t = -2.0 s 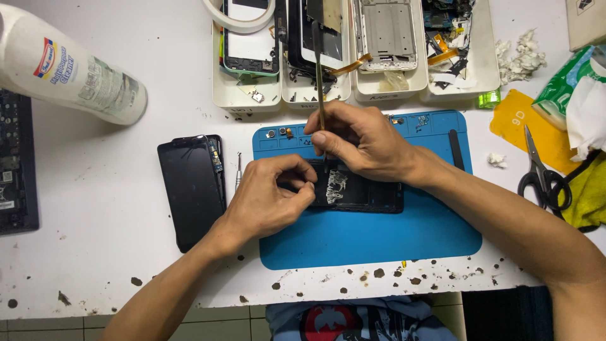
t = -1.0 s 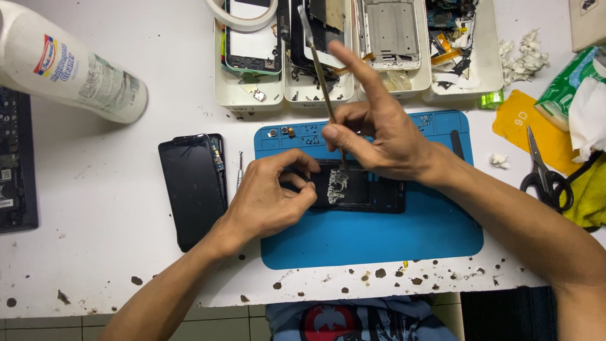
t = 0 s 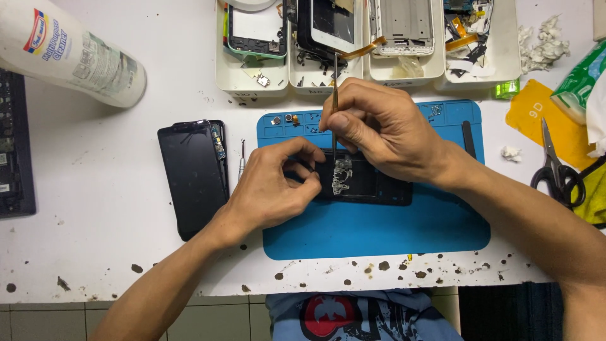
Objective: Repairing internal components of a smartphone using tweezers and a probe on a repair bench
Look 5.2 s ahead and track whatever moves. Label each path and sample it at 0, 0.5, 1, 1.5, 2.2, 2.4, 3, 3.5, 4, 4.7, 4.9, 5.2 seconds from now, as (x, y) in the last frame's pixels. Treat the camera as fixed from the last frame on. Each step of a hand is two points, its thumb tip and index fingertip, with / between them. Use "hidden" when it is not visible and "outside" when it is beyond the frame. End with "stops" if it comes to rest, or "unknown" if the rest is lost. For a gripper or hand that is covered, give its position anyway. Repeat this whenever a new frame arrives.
brass metal probe tool: (335, 102) (316, 119) (352, 92) (351, 101) (347, 104) (380, 99) (449, 72) (424, 128) (421, 139) (412, 143) stops
right hand: (332, 120)/(327, 127) (314, 139)/(315, 146) (338, 116)/(329, 120) (336, 122)/(329, 122) (334, 125)/(326, 124) (359, 128)/(345, 122) (406, 89)/(403, 82) (365, 144)/(363, 144) (360, 152)/(357, 151) (358, 153)/(356, 152) stops

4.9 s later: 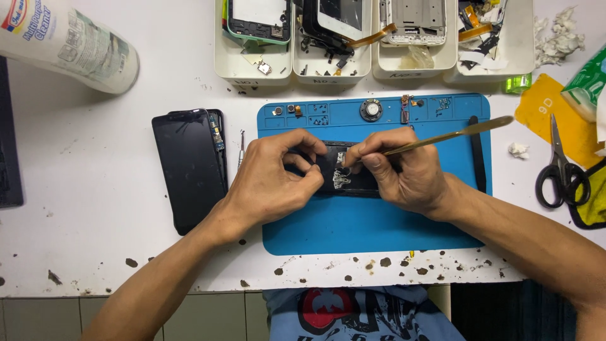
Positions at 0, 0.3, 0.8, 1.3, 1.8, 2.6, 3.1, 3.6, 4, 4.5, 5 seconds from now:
brass metal probe tool: (427, 142) (423, 142) (427, 146) (413, 155) (413, 163) (411, 163) (414, 164) (424, 160) (427, 159) (416, 170) (410, 168)
right hand: (361, 150)/(360, 149) (364, 153)/(362, 149) (364, 156)/(359, 155) (352, 163)/(352, 161) (355, 167)/(353, 165) (353, 168)/(353, 165) (354, 167)/(354, 165) (360, 167)/(358, 165) (363, 168)/(360, 166) (351, 175)/(351, 173) (351, 174)/(351, 172)

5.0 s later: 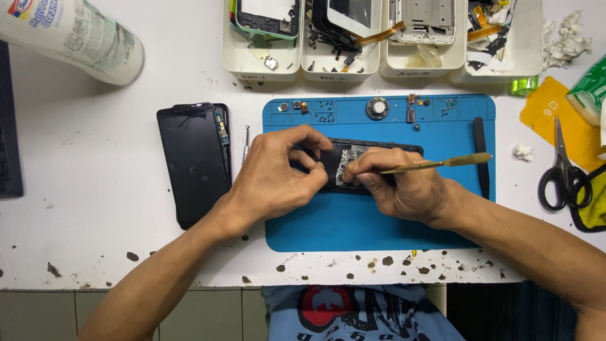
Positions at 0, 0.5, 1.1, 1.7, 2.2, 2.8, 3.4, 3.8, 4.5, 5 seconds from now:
brass metal probe tool: (417, 167) (428, 171) (417, 171) (430, 168) (417, 173) (432, 161) (419, 170) (417, 171) (419, 165) (425, 161)

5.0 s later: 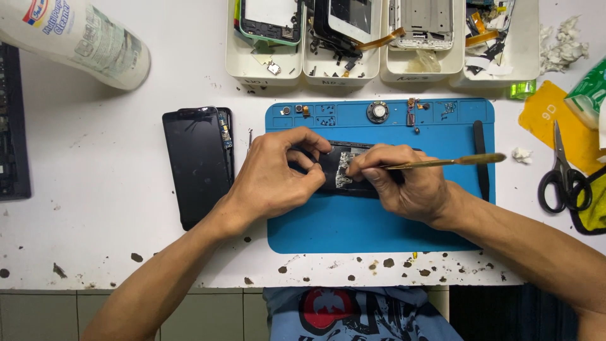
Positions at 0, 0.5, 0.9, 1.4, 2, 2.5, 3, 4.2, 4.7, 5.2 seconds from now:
brass metal probe tool: (424, 164) (433, 157) (427, 154) (425, 146) (473, 85) (484, 52) (456, 47) (379, 69) (388, 68) (378, 71)
black tweezers: (481, 160) (481, 160) (481, 160) (481, 160) (488, 170) hidden hidden (481, 159) stops
right hand: (363, 165)/(363, 165) (370, 158)/(368, 156) (366, 155)/(365, 152) (367, 149)/(365, 147) (430, 97)/(419, 93) (476, 49)/(446, 46) (437, 50)/(414, 54) (348, 99)/(340, 92) (356, 94)/(345, 89) (349, 100)/(340, 95)

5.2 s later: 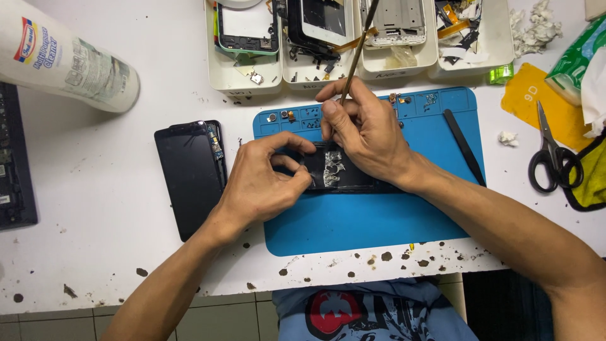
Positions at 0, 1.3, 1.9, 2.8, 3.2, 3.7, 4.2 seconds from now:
brass metal probe tool: (351, 72) (358, 75) (321, 110) (321, 112) (327, 115) (339, 110) (348, 111)
right hand: (326, 103)/(319, 98) (330, 110)/(317, 93) (304, 135)/(291, 115) (309, 140)/(297, 125) (307, 143)/(300, 135) (318, 139)/(313, 138) (315, 141)/(311, 142)

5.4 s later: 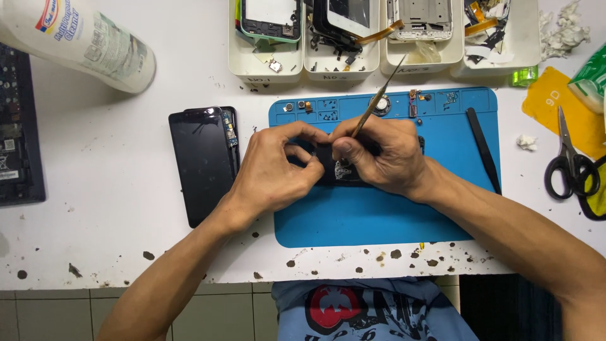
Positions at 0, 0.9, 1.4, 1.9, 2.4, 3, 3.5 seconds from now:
brass metal probe tool: (370, 110) (350, 132) (353, 126) (365, 121) (350, 136) (354, 127) (361, 125)
right hand: (337, 136)/(332, 140) (328, 149)/(324, 151) (330, 148)/(326, 150) (332, 149)/(328, 150) stops

